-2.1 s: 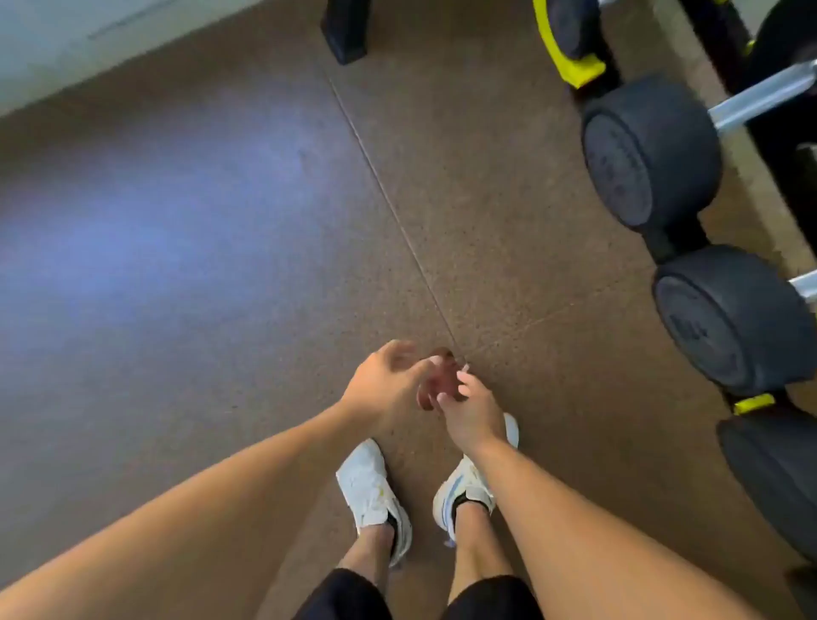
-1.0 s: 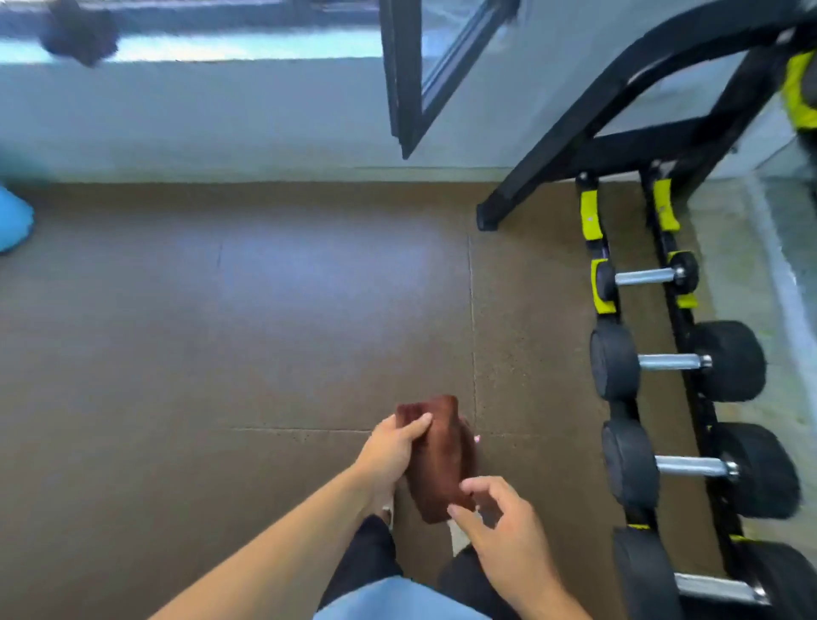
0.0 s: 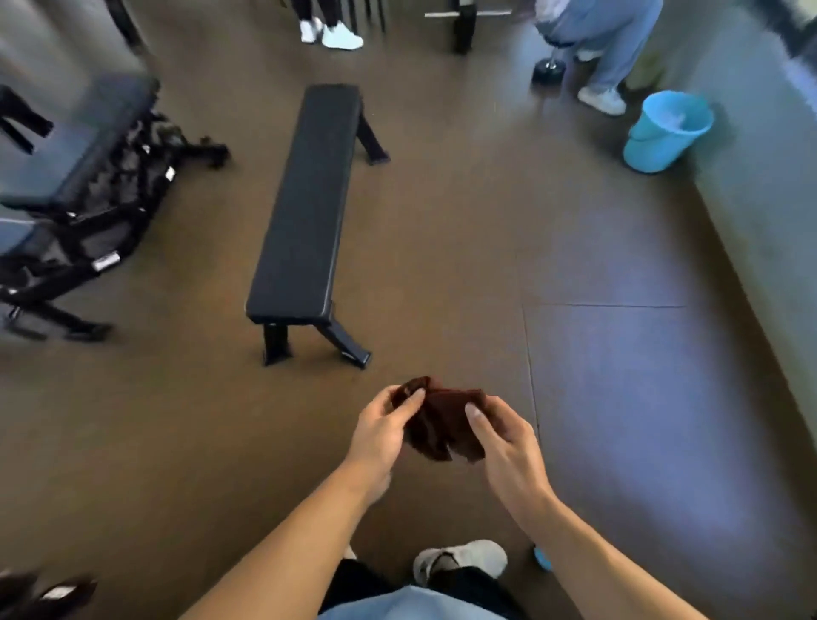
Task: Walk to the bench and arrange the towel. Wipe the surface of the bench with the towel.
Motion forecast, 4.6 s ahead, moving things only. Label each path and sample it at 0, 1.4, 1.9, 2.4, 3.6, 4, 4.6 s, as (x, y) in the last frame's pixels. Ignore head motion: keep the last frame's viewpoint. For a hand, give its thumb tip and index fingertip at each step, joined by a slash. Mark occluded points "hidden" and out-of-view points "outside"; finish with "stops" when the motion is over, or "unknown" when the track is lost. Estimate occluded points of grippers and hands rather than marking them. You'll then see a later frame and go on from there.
brown towel: (443, 419) (275, 236) (266, 239) (228, 197) (279, 278) (283, 287) (304, 293)
left hand: (421, 393)/(426, 391) (252, 211)/(273, 220) (247, 214)/(246, 212) (209, 205)/(205, 200) (291, 290)/(283, 287) (260, 306)/(251, 317) (248, 295)/(242, 313)
right hand: (470, 406)/(457, 405) (250, 218)/(249, 213) (301, 228)/(306, 225) (247, 183)/(243, 182) (297, 263)/(292, 267) (289, 305)/(272, 298) (310, 308)/(292, 305)

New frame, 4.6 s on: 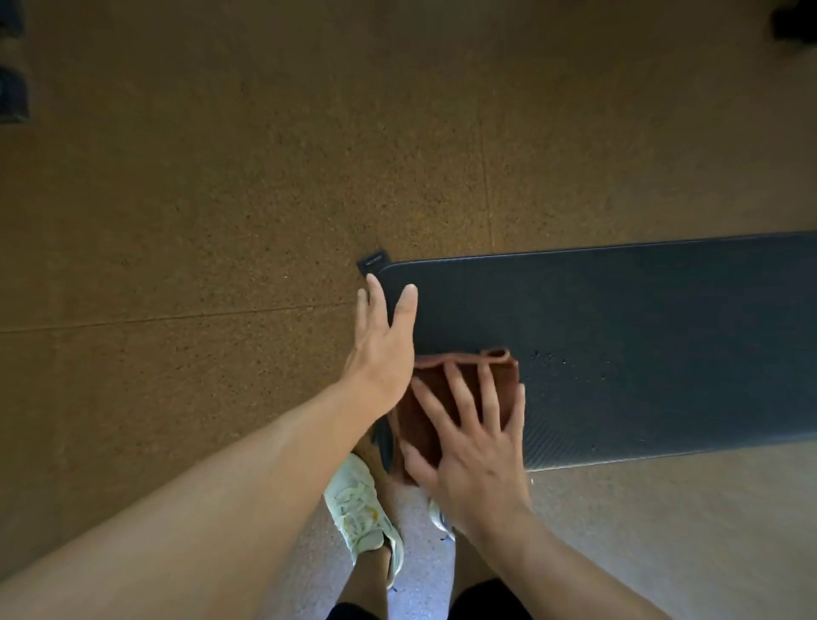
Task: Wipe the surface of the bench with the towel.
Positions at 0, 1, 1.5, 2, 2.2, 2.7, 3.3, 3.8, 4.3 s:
brown towel: (456, 412) (560, 415) (597, 417) (537, 357) (513, 377) (581, 436) (690, 417) (718, 319) (730, 279)
left hand: (408, 286)/(371, 266) (478, 316)/(361, 279) (477, 319)/(362, 278) (412, 297)/(354, 282) (350, 424)/(311, 403) (452, 482)/(404, 430) (569, 464)/(518, 379) (605, 473)/(571, 370) (694, 453)/(657, 321)
right hand: (407, 445)/(418, 383) (520, 455)/(543, 398) (578, 466)/(567, 401) (503, 415)/(505, 343) (479, 426)/(470, 353) (547, 484)/(554, 424) (659, 444)/(664, 392) (697, 347)/(694, 300) (717, 289)/(717, 241)

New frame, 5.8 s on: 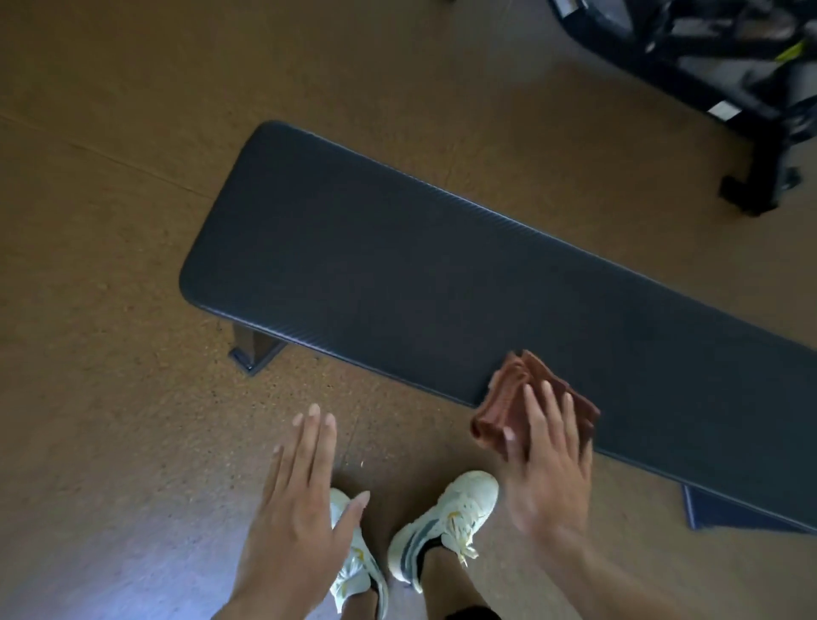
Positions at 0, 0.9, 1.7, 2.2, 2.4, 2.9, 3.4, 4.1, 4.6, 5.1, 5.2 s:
brown towel: (531, 408) (654, 425) (731, 423) (697, 448) (727, 377) (563, 351) (771, 335) (755, 326) (782, 343) outside outside
left hand: (367, 488)/(324, 415) (583, 434)/(554, 336) (580, 434)/(557, 339) (580, 436)/(557, 337) (588, 434)/(562, 337) (547, 475)/(525, 406) (747, 448)/(749, 375) (721, 465)/(694, 361) (721, 467)/(691, 363) (725, 475)/(691, 365) (725, 475)/(692, 365)
right hand: (518, 427)/(534, 387) (639, 426)/(642, 387) (716, 433)/(698, 391) (681, 474)/(668, 430) (718, 359)/(727, 333) (547, 385)/(541, 344) (757, 324)/(758, 302) (747, 315)/(739, 292) (776, 345)/(769, 316) (813, 468)/(807, 428) (813, 410)/outside

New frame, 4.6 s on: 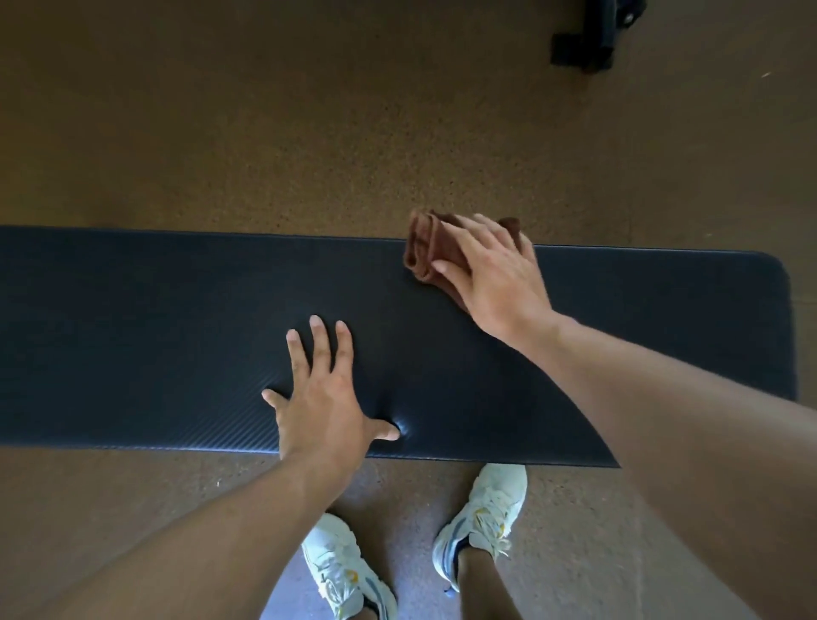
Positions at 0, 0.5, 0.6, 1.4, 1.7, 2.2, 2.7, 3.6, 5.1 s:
brown towel: (460, 254) (530, 383) (533, 314) (639, 290) (685, 387) (755, 413) (759, 287) (491, 399) (753, 395)
left hand: (402, 425)/(338, 318) (408, 432)/(340, 320) (407, 432)/(341, 320) (595, 424)/(559, 274) (611, 428)/(566, 271) (625, 435)/(577, 274) (612, 430)/(572, 275) (454, 420)/(440, 370) (579, 438)/(536, 318)
right hand: (441, 261)/(444, 225) (495, 399)/(508, 346) (498, 325)/(518, 279) (618, 305)/(626, 267) (656, 406)/(661, 364) (730, 439)/(737, 405) (765, 284)/(785, 257) (488, 409)/(475, 374) (661, 423)/(669, 369)

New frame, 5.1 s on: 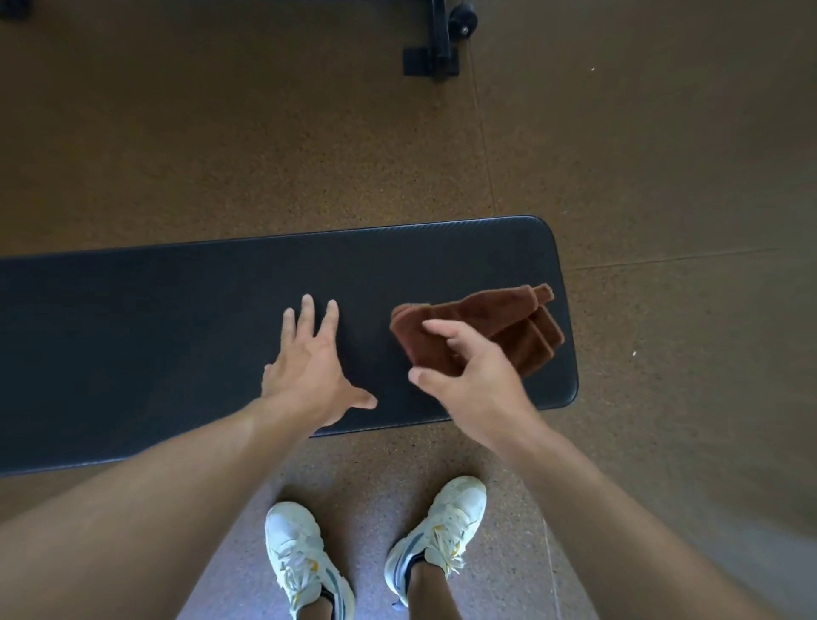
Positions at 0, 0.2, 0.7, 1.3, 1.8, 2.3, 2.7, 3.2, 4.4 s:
brown towel: (479, 332) (454, 347) (453, 275) (499, 277) (123, 356) (434, 304) (515, 376) (384, 349) (284, 350)
left hand: (377, 402)/(329, 297) (358, 386)/(330, 295) (377, 407)/(336, 294) (373, 405)/(331, 293) (140, 447)/(137, 361) (374, 351)/(360, 285) (422, 407)/(434, 344) (206, 390)/(207, 334) (115, 433)/(78, 318)
right hand: (405, 370)/(417, 322) (375, 428)/(339, 384) (447, 252)/(480, 215) (485, 267)/(540, 239) (113, 384)/(118, 333) (432, 286)/(453, 250) (546, 360)/(583, 336) (350, 351)/(377, 312) (258, 334)/(303, 293)

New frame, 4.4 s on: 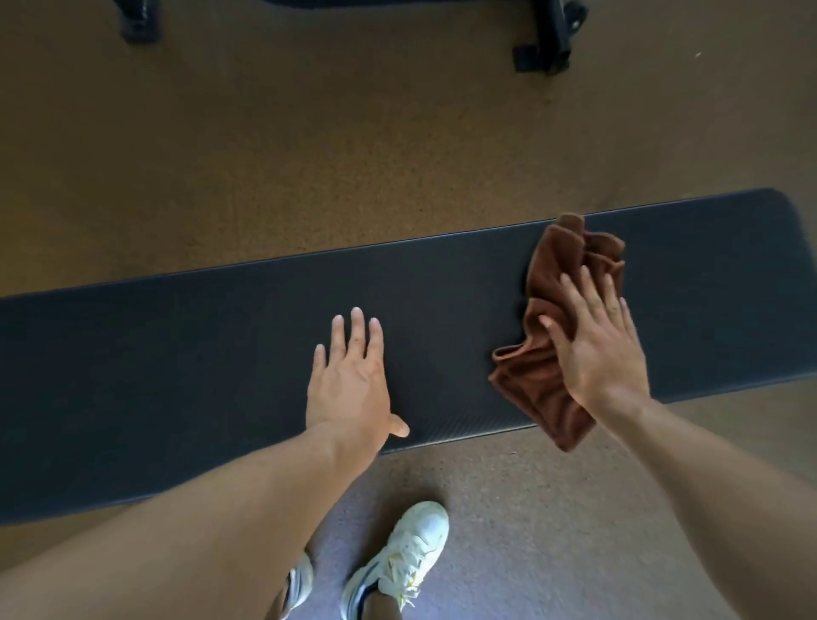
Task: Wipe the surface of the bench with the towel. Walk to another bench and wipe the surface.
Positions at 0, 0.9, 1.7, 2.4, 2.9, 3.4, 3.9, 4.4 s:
brown towel: (564, 330) (248, 381) (210, 335) outside hidden hidden hidden hidden
left hand: (411, 418)/(369, 309) (75, 445)/(41, 383) outside outside unknown
right hand: (549, 314)/(567, 274) (214, 389)/(237, 344) (181, 305)/(227, 271) outside unknown

